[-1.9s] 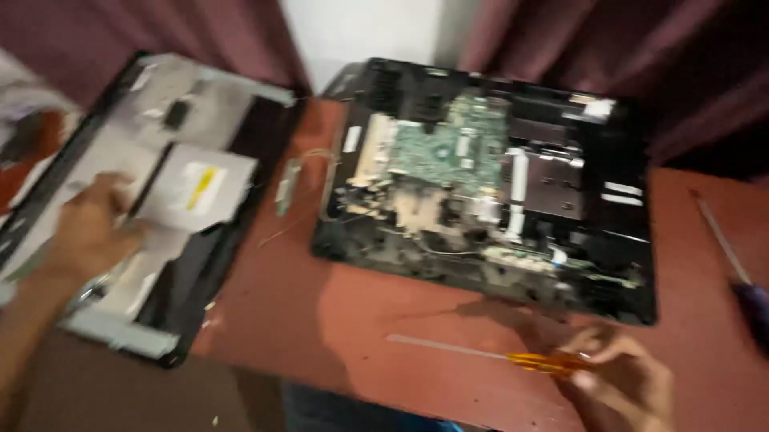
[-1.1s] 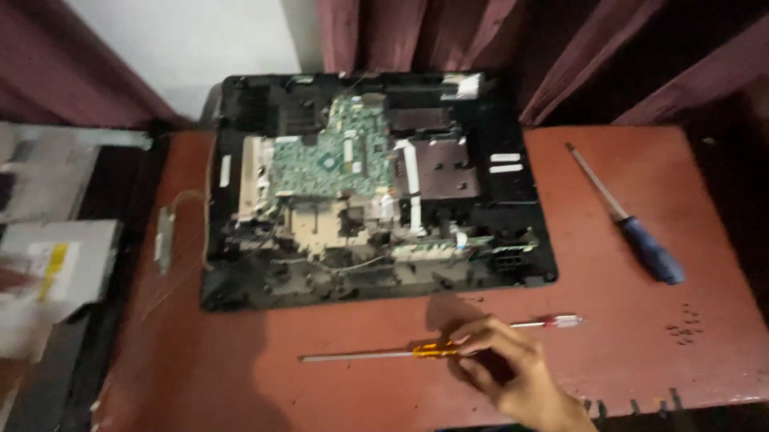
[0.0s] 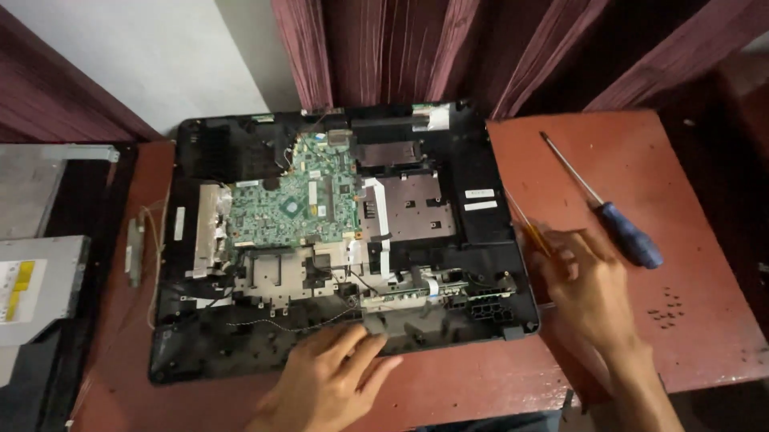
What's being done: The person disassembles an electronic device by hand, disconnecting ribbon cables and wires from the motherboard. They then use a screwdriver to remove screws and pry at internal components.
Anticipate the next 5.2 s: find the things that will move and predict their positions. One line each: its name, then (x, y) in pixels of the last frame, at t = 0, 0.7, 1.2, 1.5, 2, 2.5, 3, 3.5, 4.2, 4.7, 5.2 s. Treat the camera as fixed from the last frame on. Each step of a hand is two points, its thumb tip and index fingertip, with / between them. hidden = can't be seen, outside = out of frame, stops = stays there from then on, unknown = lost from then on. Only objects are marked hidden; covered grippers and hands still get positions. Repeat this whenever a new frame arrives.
open black computer chassis with motherboard: (342, 238) (335, 225) (335, 225) (335, 225) (335, 225) (335, 225) (335, 225) (335, 225) (335, 225) (335, 225) (337, 219)
left hand: (398, 357)/(384, 349) (464, 295)/(463, 294) (468, 297)/(462, 296) (468, 294)/(463, 294) (466, 293)/(465, 294) (474, 289)/(467, 294) (472, 296)/(471, 282) (471, 297)/(466, 288) (476, 293)/(470, 287) (485, 285)/(482, 289) (486, 282)/(486, 285)
right hand: (543, 256)/(546, 234) (509, 294)/(513, 287) (512, 287)/(514, 290) (518, 285)/(517, 289) (521, 283)/(520, 288) (519, 282)/(521, 285) (532, 292)/(534, 281) (508, 297)/(513, 281) (537, 288)/(536, 283) (539, 283)/(536, 284) (532, 287)/(534, 283)

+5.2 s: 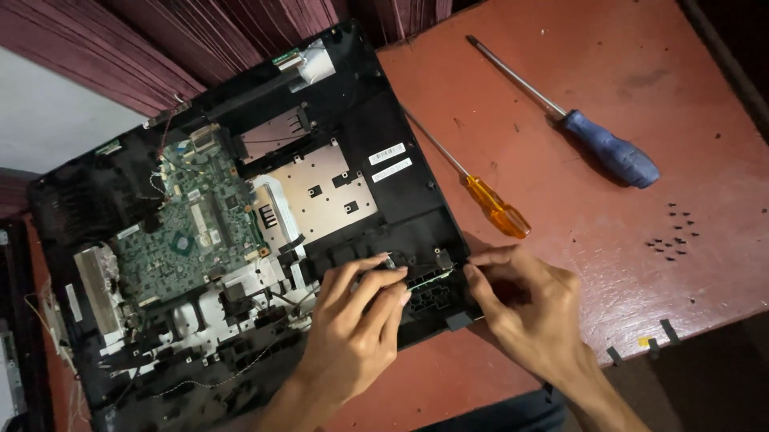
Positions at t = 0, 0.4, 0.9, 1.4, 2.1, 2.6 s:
left hand: (402, 288)/(403, 292) (404, 289)/(404, 293) (403, 293)/(402, 294) (407, 294)/(402, 300) (343, 327)/(328, 323) (385, 322)/(370, 302)
right hand: (471, 269)/(473, 263) (455, 274)/(476, 253) (460, 279)/(462, 255) (447, 286)/(439, 264) (532, 257)/(537, 263) (533, 338)/(503, 324)

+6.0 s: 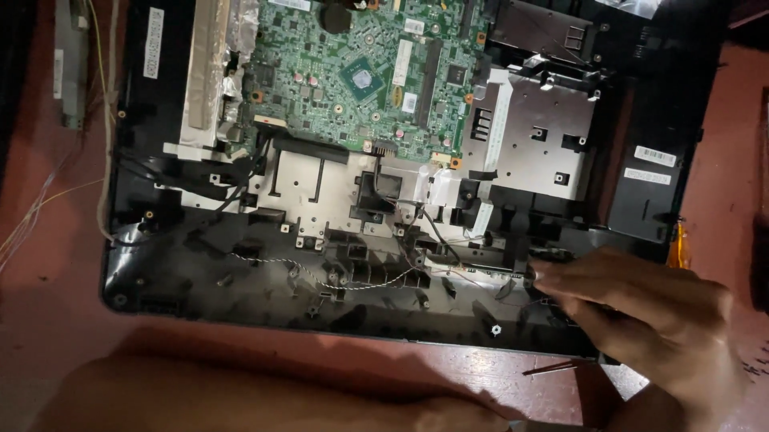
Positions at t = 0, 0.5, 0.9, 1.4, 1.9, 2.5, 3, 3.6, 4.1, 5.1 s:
short white ribbon cable with blue tip: hidden hidden hidden (559, 307) (577, 316) (568, 313) (579, 316) (578, 322) (583, 329) (582, 333)
right hand: (553, 295)/(542, 282) (546, 303)/(543, 294) (548, 295)/(547, 281) (557, 298)/(561, 291) (566, 307)/(571, 295) (563, 316)/(570, 302) (561, 312)/(563, 296) (560, 320)/(560, 312) (562, 328)/(562, 319) (559, 332)/(566, 324)

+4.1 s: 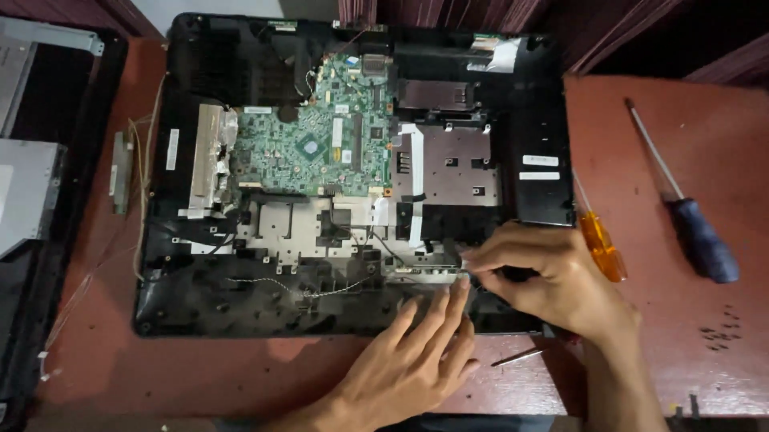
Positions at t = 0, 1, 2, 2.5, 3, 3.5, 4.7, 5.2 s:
left hand: (482, 358)/(464, 316) (479, 356)/(463, 314) (459, 281)/(457, 256) (464, 272)/(461, 250) (464, 265)/(463, 245) (464, 268)/(462, 256) (463, 279)/(464, 258) (464, 278)/(464, 245)
right hand: (470, 278)/(467, 271) (471, 284)/(473, 276) (478, 275)/(478, 270) (481, 274)/(482, 258) (493, 270)/(491, 240) (482, 268)/(485, 245) (481, 269)/(480, 252) (480, 271)/(479, 262)

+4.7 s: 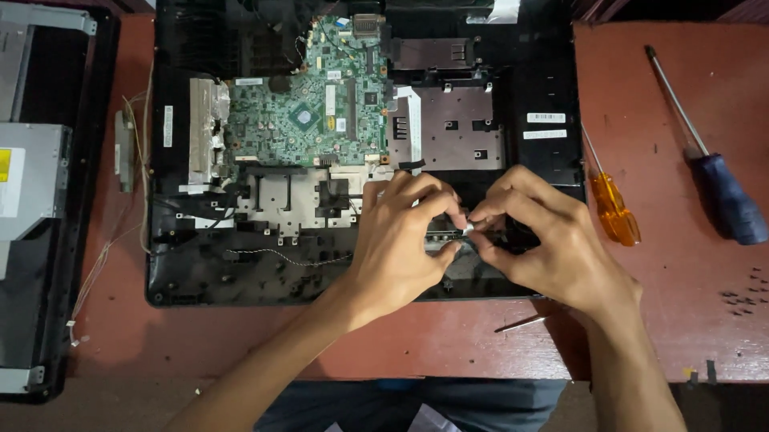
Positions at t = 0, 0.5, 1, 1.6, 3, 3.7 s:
left hand: (459, 248)/(458, 225) (461, 246)/(459, 212) (464, 243)/(458, 220) (455, 250)/(463, 190) (403, 252)/(399, 231) (396, 252)/(385, 237)
right hand: (473, 236)/(470, 217) (473, 237)/(470, 228) (472, 240)/(463, 221) (484, 251)/(476, 199) (468, 254)/(474, 232) (498, 238)/(490, 228)

